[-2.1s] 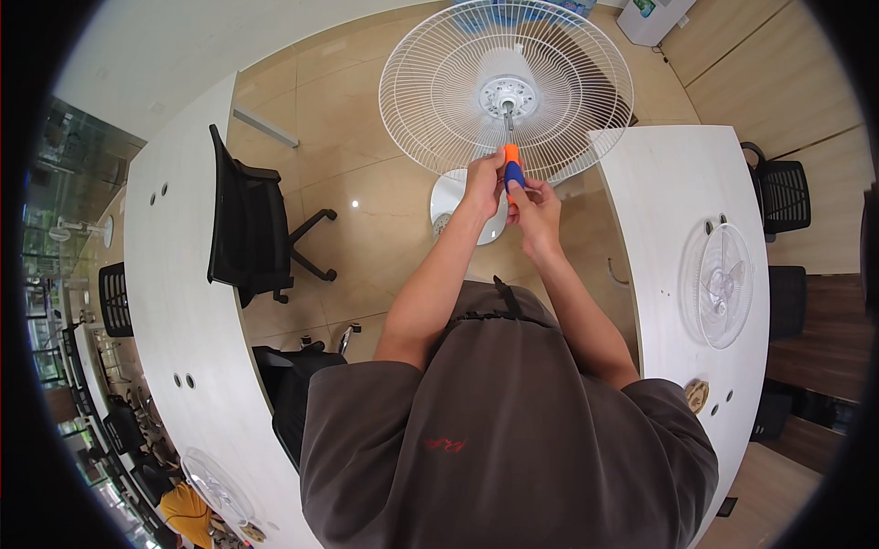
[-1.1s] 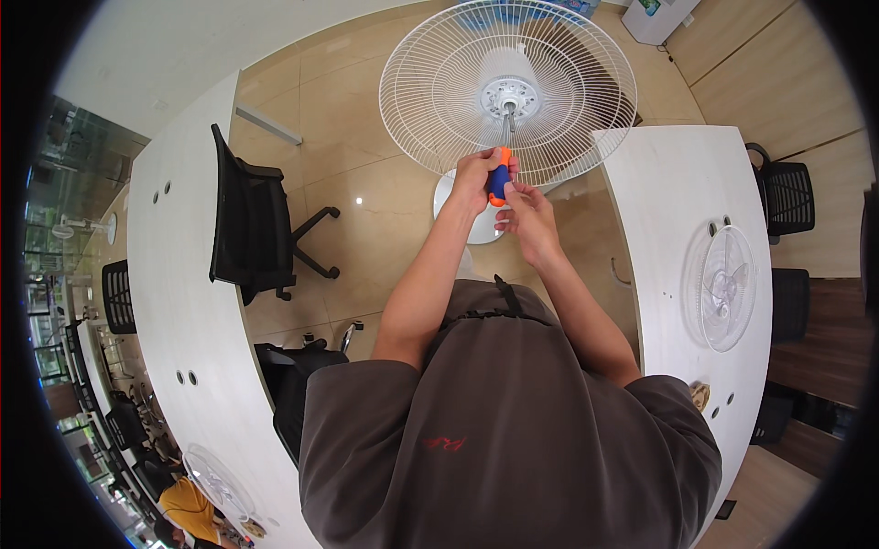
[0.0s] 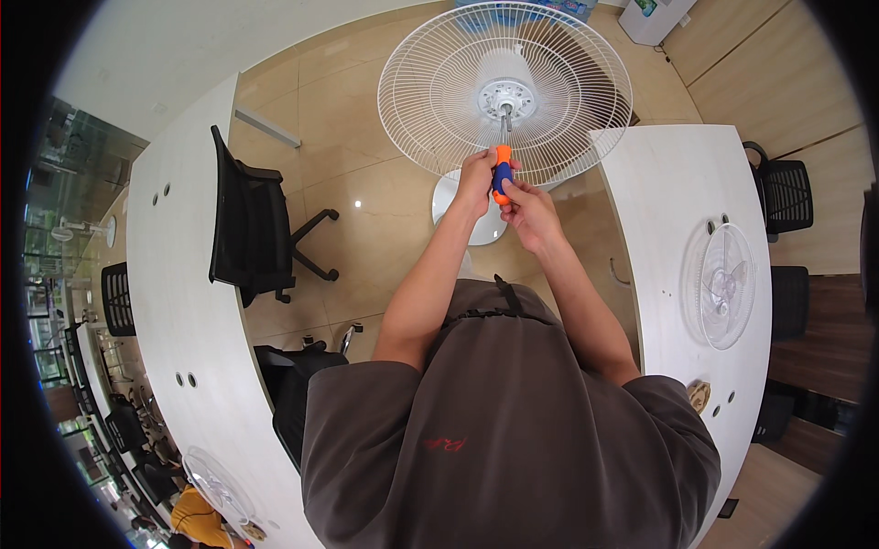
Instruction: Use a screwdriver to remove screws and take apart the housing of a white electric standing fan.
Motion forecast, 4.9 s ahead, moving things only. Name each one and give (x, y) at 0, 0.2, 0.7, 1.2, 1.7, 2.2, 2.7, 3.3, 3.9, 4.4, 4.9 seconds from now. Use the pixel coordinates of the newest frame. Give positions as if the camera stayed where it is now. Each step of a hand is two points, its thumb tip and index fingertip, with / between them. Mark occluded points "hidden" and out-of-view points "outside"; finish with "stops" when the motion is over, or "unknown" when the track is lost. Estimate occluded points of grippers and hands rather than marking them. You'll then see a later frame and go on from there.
orange and blue screwdriver: (503, 166) (504, 168) (503, 176) (504, 176) (520, 195) (652, 306) (634, 405) (669, 329) (672, 318) (660, 310) (660, 310)
small metal screw: hidden hidden hidden hidden (508, 145) (600, 244) (638, 284) (643, 299) hidden hidden hidden
left hand: (494, 146)/(508, 154) (498, 145)/(508, 156) (503, 150)/(509, 162) (486, 140)/(501, 150) (499, 140)/(507, 147) (599, 241)/(590, 242) (636, 285)/(634, 273) (388, 247)/(390, 253) (384, 258)/(383, 266) (384, 244)/(385, 244) (408, 136)/(412, 126)
right hand: (506, 180)/(505, 185) (504, 184)/(506, 185) (504, 193)/(508, 190) (508, 199)/(511, 194) (525, 228)/(525, 219) (594, 324)/(598, 318) (582, 409)/(582, 410) (623, 323)/(626, 332) (636, 301)/(633, 318) (533, 334)/(529, 343) (618, 124)/(618, 125)

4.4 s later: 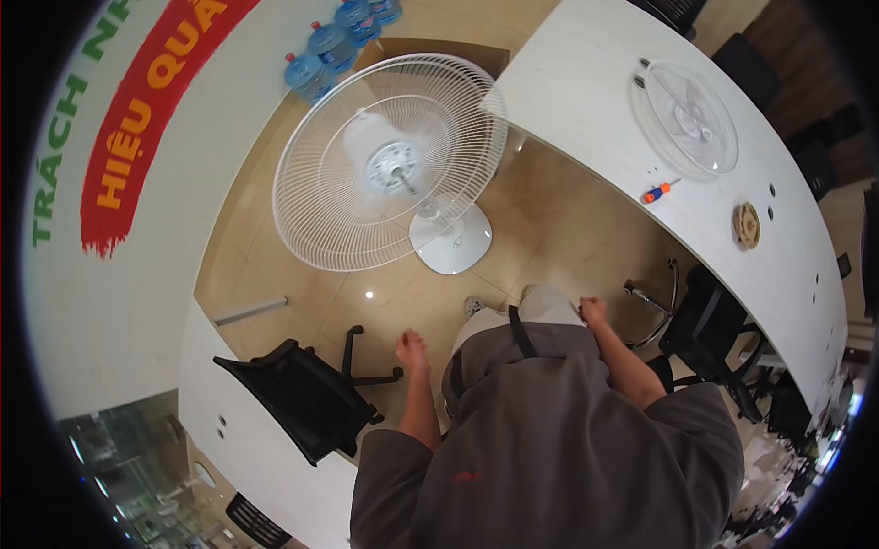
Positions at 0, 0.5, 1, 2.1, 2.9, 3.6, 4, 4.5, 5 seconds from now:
white rear fan grille: (391, 165) (388, 166) (392, 174) (394, 173) (398, 177) (404, 187) (426, 205) (570, 204) (593, 150)
left hand: (407, 330)/(408, 329) (345, 250)/(342, 239) (347, 266)/(348, 254) (343, 265)/(344, 255) (329, 269)/(328, 258) (340, 288)/(340, 278) (362, 307)/(364, 293) (466, 275)/(471, 261) (502, 191)/(497, 183)
right hand: (576, 291)/(579, 300) (482, 90)/(485, 86) (501, 83)/(495, 86) (508, 93)/(502, 95) (503, 112)/(499, 113) (504, 114)/(500, 114) (533, 120)/(529, 123) (671, 164)/(669, 164) (691, 156)/(687, 153)

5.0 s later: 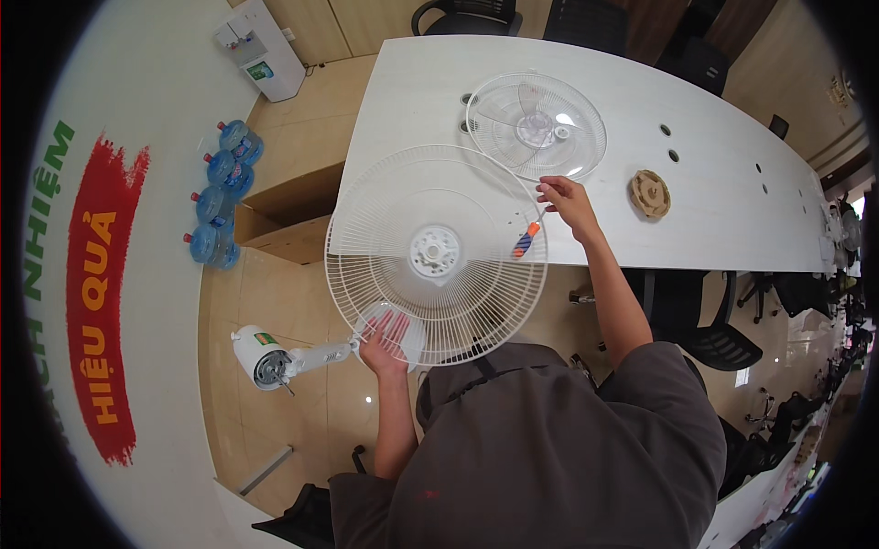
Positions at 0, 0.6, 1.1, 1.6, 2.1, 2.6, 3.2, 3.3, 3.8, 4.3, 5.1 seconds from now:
white rear fan grille: (435, 253) (380, 159) (407, 132) (477, 101) (529, 126) stops
clear plastic fan blade: (536, 129) (539, 134) (552, 128) (662, 115) (644, 156) (548, 126) (534, 124) stops
left hand: (381, 326)/(376, 317) (335, 250)/(332, 247) (347, 207)/(348, 203) (410, 150)/(410, 148) (467, 149)/(466, 148) (474, 157)/(467, 168) (446, 367)/(447, 366) (451, 428)/(454, 425) (511, 449)/(515, 443) (480, 463)/(486, 458) (264, 374)/(274, 364)
right hand: (544, 187)/(541, 182) (537, 136)/(555, 120) (543, 129)/(575, 124) (652, 115)/(680, 122) (636, 153)/(653, 152) (536, 136)/(555, 121) (533, 123)/(542, 114) (493, 151)/(495, 148) (372, 355)/(376, 342) (297, 365)/(310, 368) (317, 381)/(325, 385)

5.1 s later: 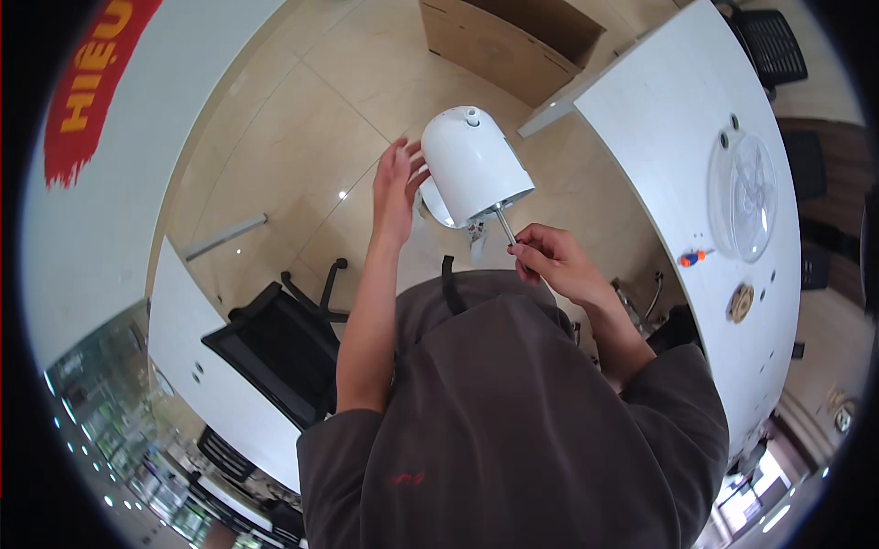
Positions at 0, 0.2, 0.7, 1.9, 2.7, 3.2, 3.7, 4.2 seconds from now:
white standing fan body: (472, 173) (486, 180) (529, 199) (517, 183) (486, 157) (480, 154) (468, 156) (473, 152)
left hand: (400, 166)/(406, 155) (450, 128)/(467, 113) (505, 155)/(510, 128) (493, 137)/(505, 132) (486, 105)/(504, 112) (494, 80)/(513, 100) (431, 106)/(456, 107) (452, 97)/(474, 99)
right hand: (517, 248)/(516, 255) (528, 253)/(524, 258) (571, 263)/(563, 265) (564, 238)/(549, 249) (517, 232)/(503, 248) (473, 225)/(464, 239) (538, 206)/(531, 219) (528, 225)/(514, 236)

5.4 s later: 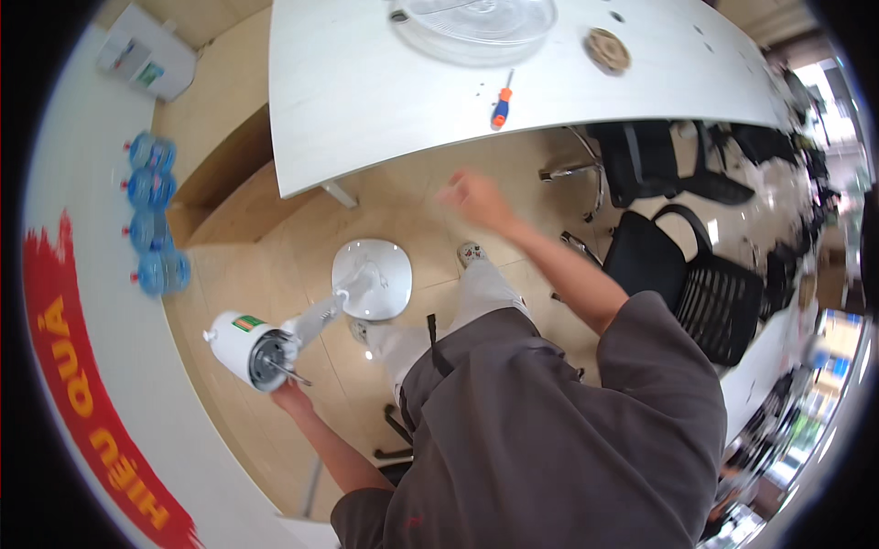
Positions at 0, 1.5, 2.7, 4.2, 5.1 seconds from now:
orange and blue screwdriver: (503, 103) (402, 252) (349, 230) (278, 292) (307, 261)
white standing fan body: (302, 328) (316, 318) (298, 329) (302, 311) (299, 305)
left hand: (270, 374)/(278, 360) (412, 337)/(407, 342) (331, 300)/(309, 307) (310, 290)/(303, 299) (326, 297)/(300, 306)
right hand: (444, 195)/(456, 182) (399, 258)/(399, 251) (343, 233)/(341, 234) (281, 310)/(275, 300) (295, 257)/(291, 260)

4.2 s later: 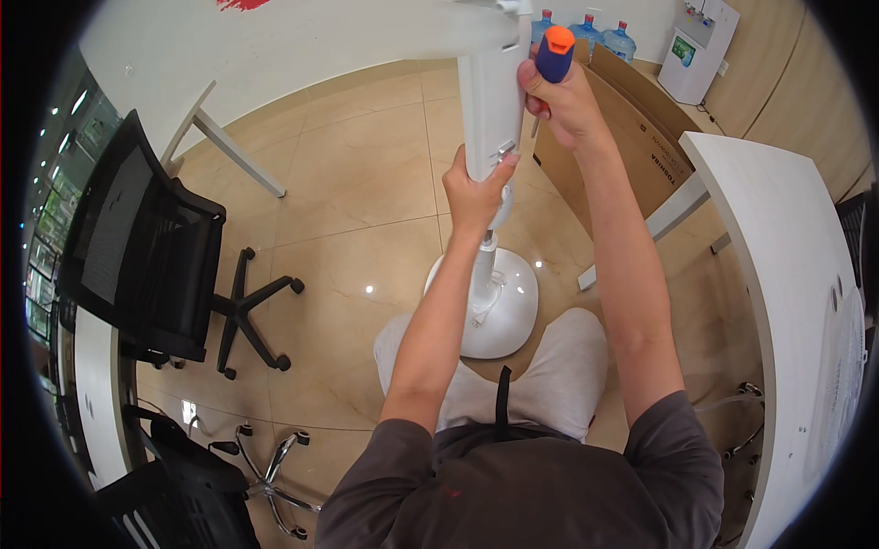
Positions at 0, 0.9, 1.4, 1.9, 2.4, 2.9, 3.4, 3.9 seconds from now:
orange and blue screwdriver: (551, 69) (618, 122) (603, 177) (610, 206) (572, 292) (556, 297) (590, 257) (521, 201)
white standing fan body: (489, 130) (495, 131) (501, 144) (505, 169) stops
left hand: (519, 157)/(499, 149) (505, 182)/(486, 144) (516, 185)/(504, 160) (430, 195)/(443, 192) (454, 273)/(455, 264) (445, 267)/(449, 267) (460, 272)/(463, 275) (425, 264)/(429, 266)
right hand: (518, 63)/(527, 72) (631, 95)/(610, 101) (614, 152)/(599, 161) (617, 190)/(603, 196) (555, 291)/(564, 287) (538, 299)/(550, 296) (564, 247)/(568, 248) (504, 203)/(512, 195)

